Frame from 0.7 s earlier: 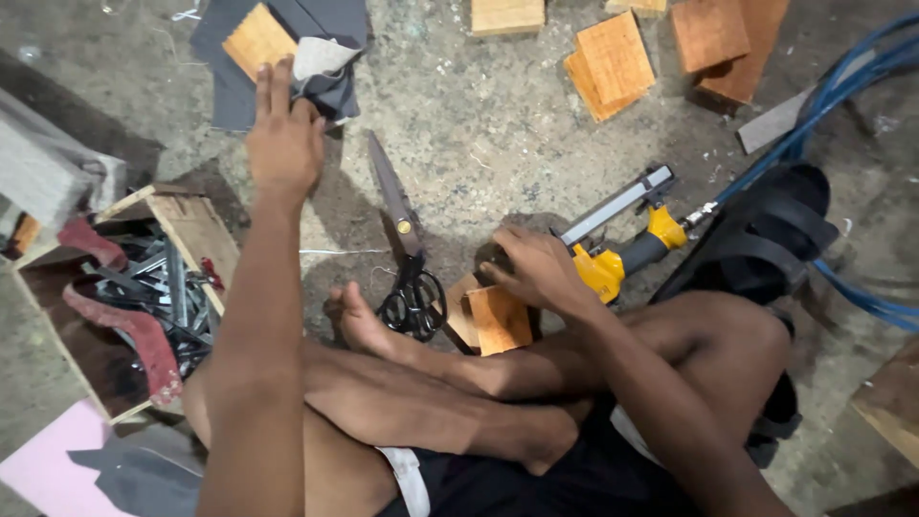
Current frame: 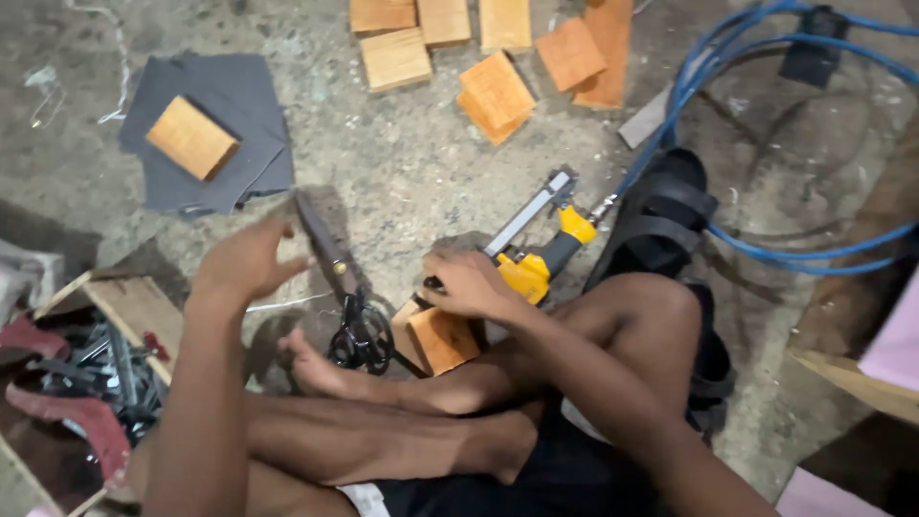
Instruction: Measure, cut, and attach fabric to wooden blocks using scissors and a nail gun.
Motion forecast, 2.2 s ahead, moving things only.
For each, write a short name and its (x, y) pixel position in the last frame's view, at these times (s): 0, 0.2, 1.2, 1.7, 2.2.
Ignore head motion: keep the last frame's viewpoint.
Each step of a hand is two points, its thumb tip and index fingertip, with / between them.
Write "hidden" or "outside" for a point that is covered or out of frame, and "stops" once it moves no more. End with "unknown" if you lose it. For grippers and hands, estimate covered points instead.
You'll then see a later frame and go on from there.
left hand: (310, 266)/(288, 237) (336, 309)/(310, 276) (380, 345)/(357, 322) (363, 350)/(341, 332) (360, 339)/(353, 327)
right hand: (423, 291)/(436, 272) (425, 291)/(438, 271) (461, 232)/(467, 218) (425, 363)/(386, 319) (479, 143)/(511, 75)

